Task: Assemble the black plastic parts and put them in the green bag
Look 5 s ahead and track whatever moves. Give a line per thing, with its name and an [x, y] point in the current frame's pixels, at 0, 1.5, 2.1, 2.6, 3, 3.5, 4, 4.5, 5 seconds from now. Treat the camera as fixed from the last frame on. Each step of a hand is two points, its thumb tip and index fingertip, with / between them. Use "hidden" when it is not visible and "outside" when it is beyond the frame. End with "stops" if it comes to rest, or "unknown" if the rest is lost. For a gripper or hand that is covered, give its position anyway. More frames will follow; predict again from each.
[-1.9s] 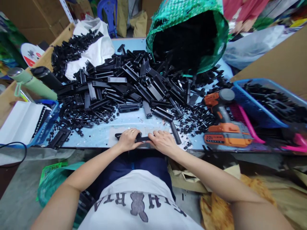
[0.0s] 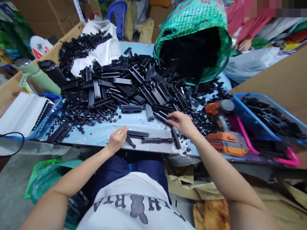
black hinged plastic piece: [137, 134] [149, 172] [131, 113] [130, 116] stops
black plastic strip: [157, 140] [162, 177] hidden hidden hidden hidden hidden hidden hidden
black forked plastic plate: [150, 112] [150, 112] [149, 109] [147, 133] [141, 133] [144, 133] [140, 131] [141, 132] [139, 135]
small black plastic arm: hidden hidden hidden hidden [130, 131] [136, 129] [136, 131] [134, 137] [133, 144]
left hand: [126, 133]/[129, 128] [138, 159]/[139, 160] [139, 120]/[137, 112] [101, 111]/[95, 111] [129, 134]/[130, 128] [132, 132]/[135, 124] [134, 129]/[136, 120] [131, 130]/[130, 120] [134, 135]/[140, 132]
right hand: [168, 119]/[168, 117] [162, 166]/[158, 165] [150, 117]/[153, 116] [148, 140]/[150, 132] [141, 136]/[138, 129] [143, 127]/[140, 119] [141, 131]/[139, 120] [150, 114]/[150, 107] [190, 98]/[194, 95]

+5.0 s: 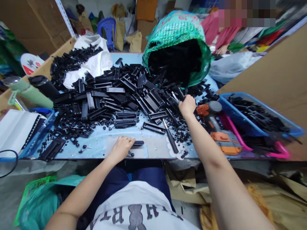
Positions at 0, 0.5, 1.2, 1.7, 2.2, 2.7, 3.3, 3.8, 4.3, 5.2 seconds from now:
black forked plastic plate: [135, 144] [129, 145] [134, 141] [130, 144] [130, 144] [131, 143] [132, 144] [148, 178] [148, 164] [124, 127]
black plastic strip: [181, 100] [144, 151] [143, 147] [145, 147] [145, 147] [141, 148] [142, 149] [158, 182] [153, 168] hidden
black forked plastic plate: [154, 128] [154, 128] [154, 128] [154, 128] [154, 128] [154, 128] [154, 128] [154, 128] [154, 128] [142, 134]
left hand: [130, 144]/[136, 140] [146, 156]/[141, 144] [131, 144]/[126, 135] [104, 141]/[105, 139] [114, 145]/[116, 144] [118, 143]/[120, 143] [122, 147]/[124, 141] [135, 167]/[134, 167] [142, 172]/[143, 150] [133, 133]/[131, 120]
right hand: [180, 102]/[184, 99] [149, 155]/[152, 151] [141, 137]/[142, 133] [144, 131]/[143, 131] [142, 132]/[143, 130] [140, 142]/[139, 139] [142, 149]/[140, 142] [161, 170]/[160, 164] [137, 145]/[133, 140] [147, 137]/[148, 134]

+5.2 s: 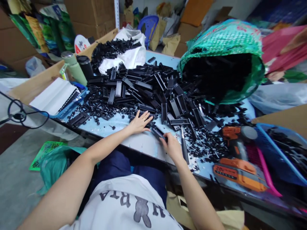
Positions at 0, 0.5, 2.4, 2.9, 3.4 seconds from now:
black forked plastic plate: [158, 133] [155, 143] [156, 133] [155, 140] [150, 132]
left hand: [149, 129]/[151, 117] [105, 114]/[100, 112] [152, 130]/[155, 126] [153, 141]/[153, 147] [140, 132]/[141, 142]
right hand: [163, 138]/[163, 135] [155, 147]/[157, 139] [155, 136]/[155, 126] [157, 143]/[158, 130] [145, 138]/[149, 127]

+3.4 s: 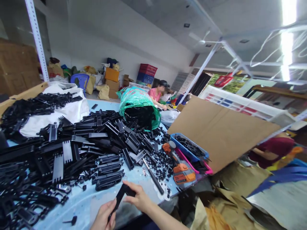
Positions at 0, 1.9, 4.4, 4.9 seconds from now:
black forked plastic plate: [126, 190] [125, 214] [124, 198] [129, 200]
left hand: [117, 200]/[120, 212] [136, 215]/[129, 197] unknown
right hand: [124, 204]/[122, 183] [167, 167]/[164, 163] unknown

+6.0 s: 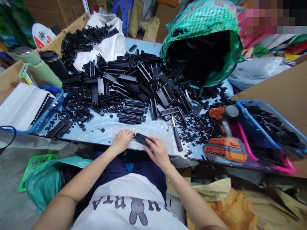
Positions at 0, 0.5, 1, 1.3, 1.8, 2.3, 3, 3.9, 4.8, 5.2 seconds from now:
black forked plastic plate: [142, 140] [144, 135] [143, 131] [140, 131] [134, 132] [131, 135] [130, 137] [134, 136] [133, 138] [139, 140]
small black plastic arm: [133, 135] [137, 130] [139, 130] [137, 129] hidden hidden hidden [128, 144] [127, 145] hidden
black plastic strip: hidden hidden hidden hidden hidden [151, 144] [146, 142] [156, 140] [152, 143] [147, 144]
left hand: [131, 137]/[133, 134] [136, 132]/[139, 125] [138, 129]/[142, 121] [135, 129]/[138, 123] [134, 133]/[139, 128] [140, 139]/[144, 134] [144, 147]/[140, 137] [121, 134]/[120, 133] [124, 134]/[124, 132] [134, 145]/[138, 136]
right hand: [145, 146]/[144, 138] [144, 134]/[141, 125] [140, 137]/[143, 123] [139, 136]/[140, 125] [181, 114]/[184, 111] [158, 148]/[157, 143] [153, 146]/[156, 143] [175, 124]/[173, 121] [145, 138]/[143, 139] [147, 148]/[144, 138]

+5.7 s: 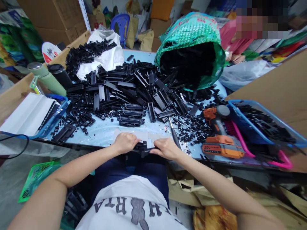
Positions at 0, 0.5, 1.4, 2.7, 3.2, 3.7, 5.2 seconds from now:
black forked plastic plate: [143, 146] [136, 140] [127, 130] stops
black forked plastic plate: [152, 112] [152, 112] [145, 126] [147, 132] [144, 131] [139, 141] [132, 141]
small black plastic arm: hidden hidden hidden [140, 128] [141, 131] [133, 149] hidden

